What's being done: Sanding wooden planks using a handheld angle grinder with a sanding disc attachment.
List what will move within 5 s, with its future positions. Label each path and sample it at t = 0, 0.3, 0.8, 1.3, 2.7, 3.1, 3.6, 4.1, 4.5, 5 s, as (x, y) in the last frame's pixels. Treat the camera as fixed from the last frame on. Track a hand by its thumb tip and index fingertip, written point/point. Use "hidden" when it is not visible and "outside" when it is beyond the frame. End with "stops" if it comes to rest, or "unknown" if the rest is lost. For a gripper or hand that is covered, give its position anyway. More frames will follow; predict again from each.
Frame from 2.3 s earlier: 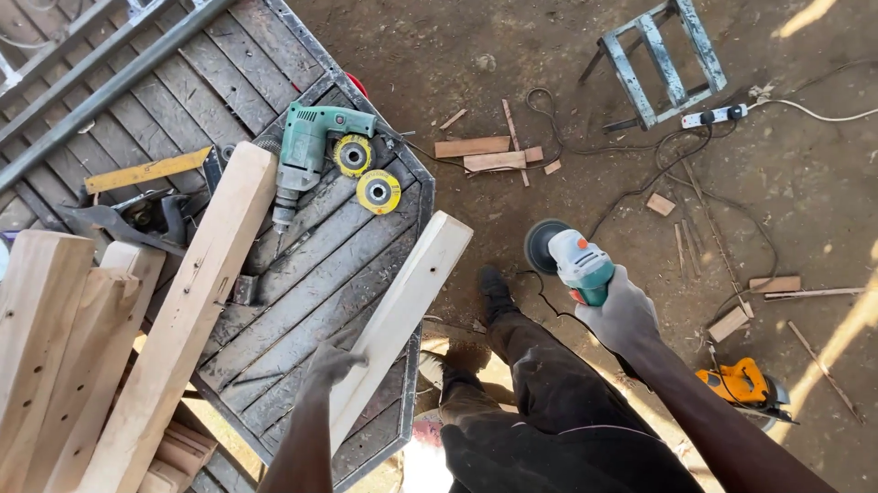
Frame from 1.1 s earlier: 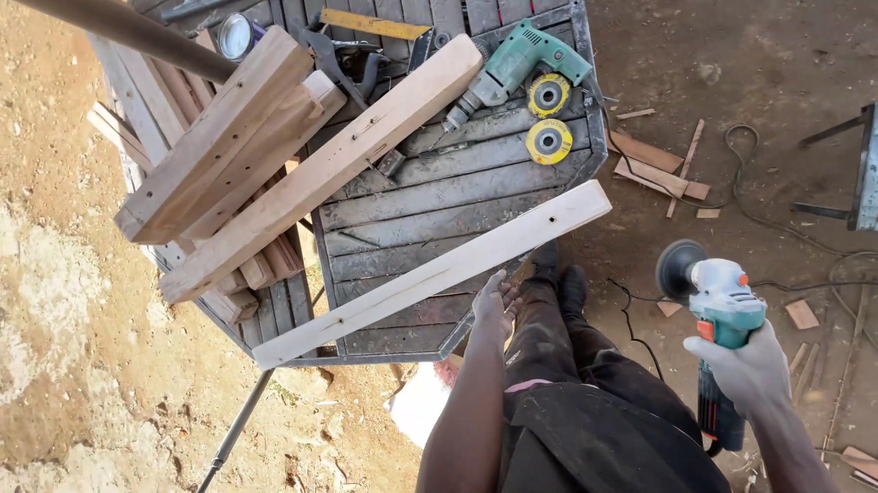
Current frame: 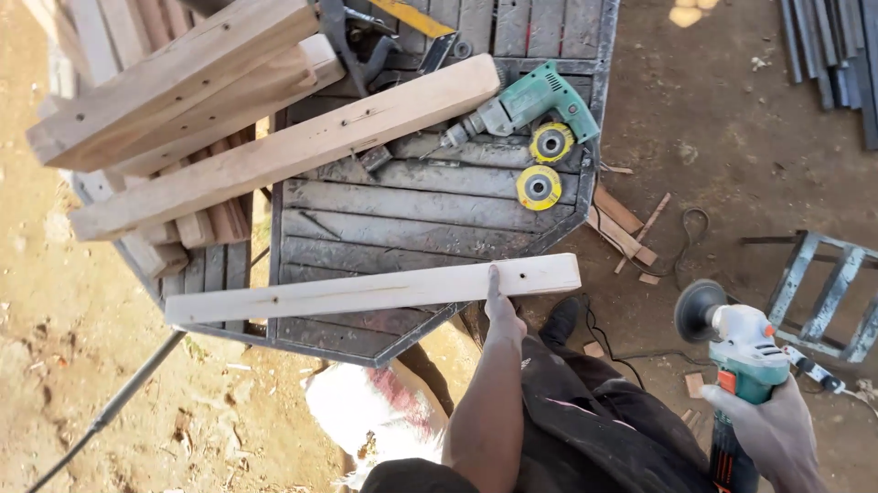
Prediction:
teal and white angle grinder with sanding disc: (745, 359) (783, 360) (805, 364) (803, 354) (797, 353) (788, 357) (782, 356) (778, 358) (761, 372) (741, 379)
left hand: (495, 266)/(503, 275) (508, 281)/(505, 306) (523, 279)/(511, 292) (532, 266)/(516, 307) (532, 257)/(523, 290) (533, 263)/(523, 299) (540, 274)/(525, 305) (538, 299)/(524, 303) (528, 305)/(521, 304) (507, 286)/(519, 285)
right hand: (705, 387)/(728, 370) (747, 394)/(774, 377) (767, 397)/(796, 378) (761, 389)/(797, 371) (761, 392)/(785, 343) (751, 394)/(773, 353) (752, 393)/(771, 346) (735, 385)/(762, 373) (733, 407)/(748, 395) (719, 413)/(736, 397)

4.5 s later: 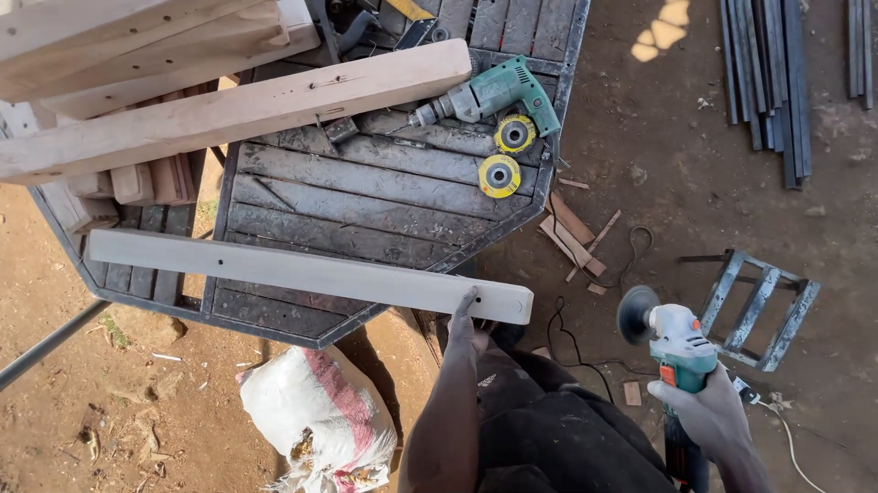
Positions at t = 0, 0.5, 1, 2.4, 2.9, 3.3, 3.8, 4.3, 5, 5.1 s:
pale wooden plank with drilled holes: (311, 274) (325, 270) (350, 267) (357, 260) (360, 263) (358, 264) (357, 264) (357, 264) (377, 264) (374, 261)
teal and white angle grinder with sanding disc: (680, 351) (664, 360) (606, 337) (555, 329) (571, 288) (554, 315) (549, 309) (555, 308) (590, 330) (586, 331)
left hand: (476, 290)/(469, 291) (456, 270)/(469, 272) (474, 268)/(397, 263) (484, 281)/(463, 273) (485, 282)/(461, 278) (479, 290)/(455, 281) (481, 287)/(456, 280) (482, 287)/(457, 283) (468, 293)/(473, 256) (464, 295)/(468, 257)
right hand: (654, 383)/(669, 374) (642, 391)/(659, 378) (596, 374)/(615, 355) (557, 361)/(574, 338) (564, 321)/(585, 305) (558, 348)/(574, 325) (549, 343)/(568, 321) (551, 341)/(570, 323) (578, 360)/(598, 351) (572, 359)/(593, 350)

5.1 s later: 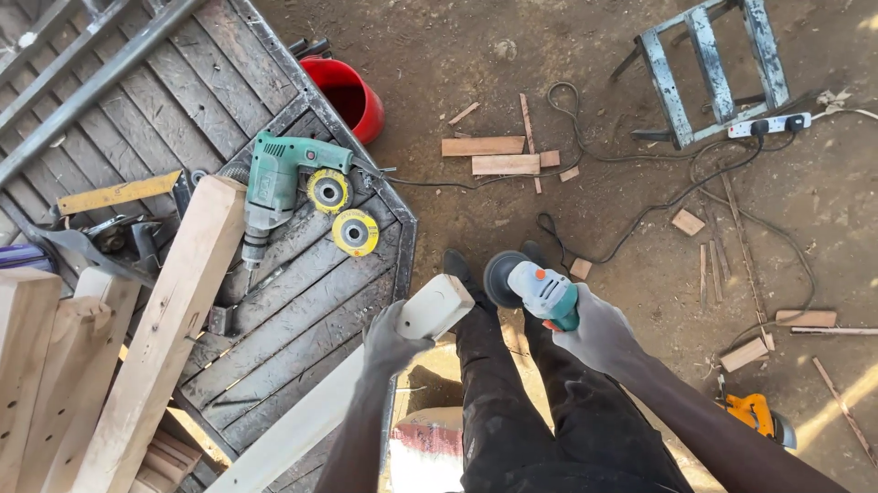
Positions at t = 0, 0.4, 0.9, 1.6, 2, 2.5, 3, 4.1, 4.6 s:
pale wooden plank with drilled holes: (333, 400) (313, 397) (304, 399) (301, 396) (312, 388) (310, 389) (303, 395) (304, 400) (296, 389)
teal and white angle grinder with sanding disc: (546, 293) (517, 300) (485, 278) (494, 284) (489, 277) (487, 279) (497, 300) (528, 292) (493, 286)
left hand: (432, 345)/(410, 307) (416, 312)/(387, 300) (414, 312)/(392, 299) (425, 331)/(390, 299) (424, 331)/(388, 303) (414, 341)/(386, 304) (411, 340)/(385, 305) (411, 345)/(382, 296) (397, 309)/(371, 298)
right hand: (555, 332)/(567, 304) (533, 334)/(538, 301) (509, 317)/(513, 284) (518, 316)/(518, 284) (501, 307)/(515, 278) (500, 307)/(513, 280) (520, 332)/(516, 291) (544, 331)/(549, 296) (516, 320)/(515, 285)

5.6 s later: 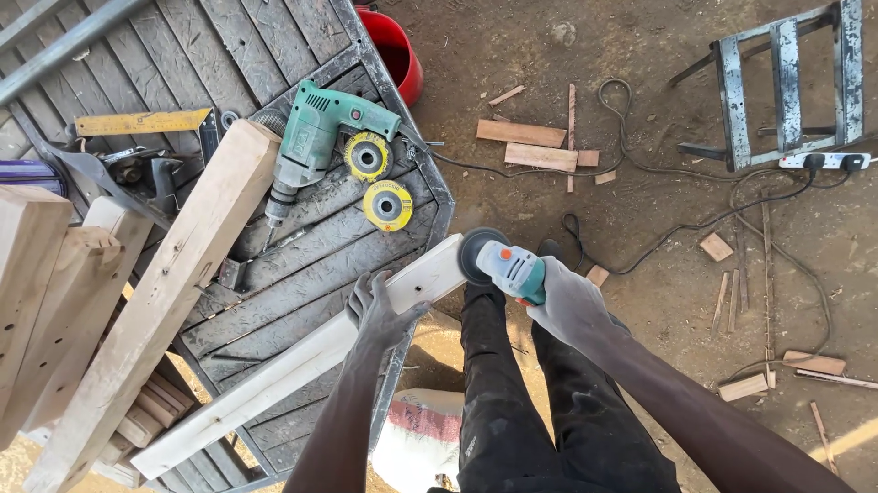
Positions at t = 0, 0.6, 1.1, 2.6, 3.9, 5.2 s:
pale wooden plank with drilled holes: (303, 363) (302, 363) (303, 362) (309, 360) (304, 362) (323, 351)
teal and white angle grinder with sanding disc: (513, 270) (511, 277) (508, 268) (499, 251) (525, 292) (550, 290)
left hand: (429, 307)/(390, 273) (425, 308)/(390, 274) (419, 309)/(391, 277) (421, 309)/(391, 278) (421, 310)/(390, 279) (411, 324)/(390, 280)
right hand: (532, 308)/(539, 272) (533, 314)/(538, 278) (527, 305)/(533, 269) (520, 291)/(524, 253) (540, 330)/(548, 294) (563, 330)/(573, 296)

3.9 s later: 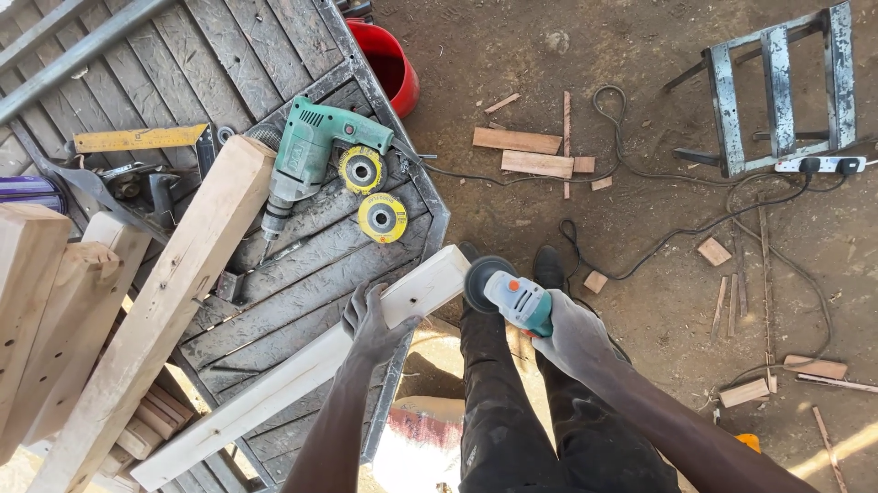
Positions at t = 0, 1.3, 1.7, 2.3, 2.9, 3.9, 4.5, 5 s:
pale wooden plank with drilled holes: (302, 373) (320, 362) (302, 364) (306, 365) (303, 366) (302, 367) (298, 370) (297, 373)
teal and white angle grinder with sanding disc: (520, 301) (545, 299) (517, 284) (501, 264) (491, 268) (487, 273) (519, 310) (485, 272)
left hand: (418, 319)/(387, 288) (408, 334)/(387, 290) (385, 296)/(376, 290) (381, 302)/(372, 295) stops
right hand: (536, 338)/(543, 303) (558, 339)/(568, 305) (535, 327)/(542, 291) (522, 306)/(529, 272) (512, 309)/(520, 274) (509, 314)/(517, 278) (536, 350)/(544, 315) (508, 313)/(515, 274)

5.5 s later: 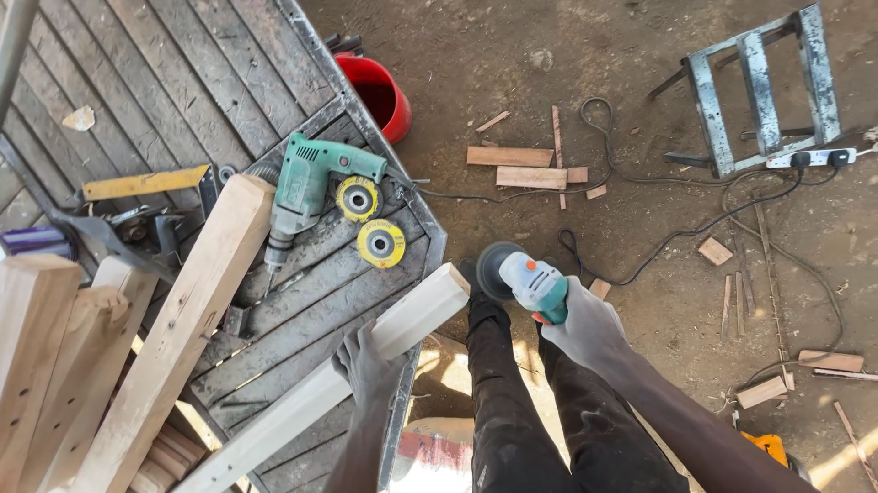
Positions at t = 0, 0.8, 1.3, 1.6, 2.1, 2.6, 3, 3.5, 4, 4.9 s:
pale wooden plank with drilled holes: (318, 393) (323, 391) (315, 376) (315, 377) (334, 376) (337, 377) (350, 380) (351, 376) (356, 371) (360, 364)
teal and white angle grinder with sanding disc: (535, 285) (560, 302) (532, 307) (513, 292) (540, 280) (538, 287) (532, 287) (533, 296) (533, 290) (538, 286)
left hand: (403, 357)/(373, 321) (405, 362)/(378, 326) (376, 321)/(362, 307) (391, 344)/(362, 305) (396, 358)/(361, 319) (407, 355)/(363, 316) (418, 354)/(376, 332) (438, 326)/(374, 327) stops
right hand: (546, 326)/(559, 296) (566, 341)/(582, 318) (549, 348)/(555, 314) (534, 337)/(539, 302) (547, 319)/(536, 294) (541, 325)/(537, 303) (537, 323)/(531, 303) (538, 332)/(524, 312) (539, 327)/(535, 308) (546, 322)/(543, 304)

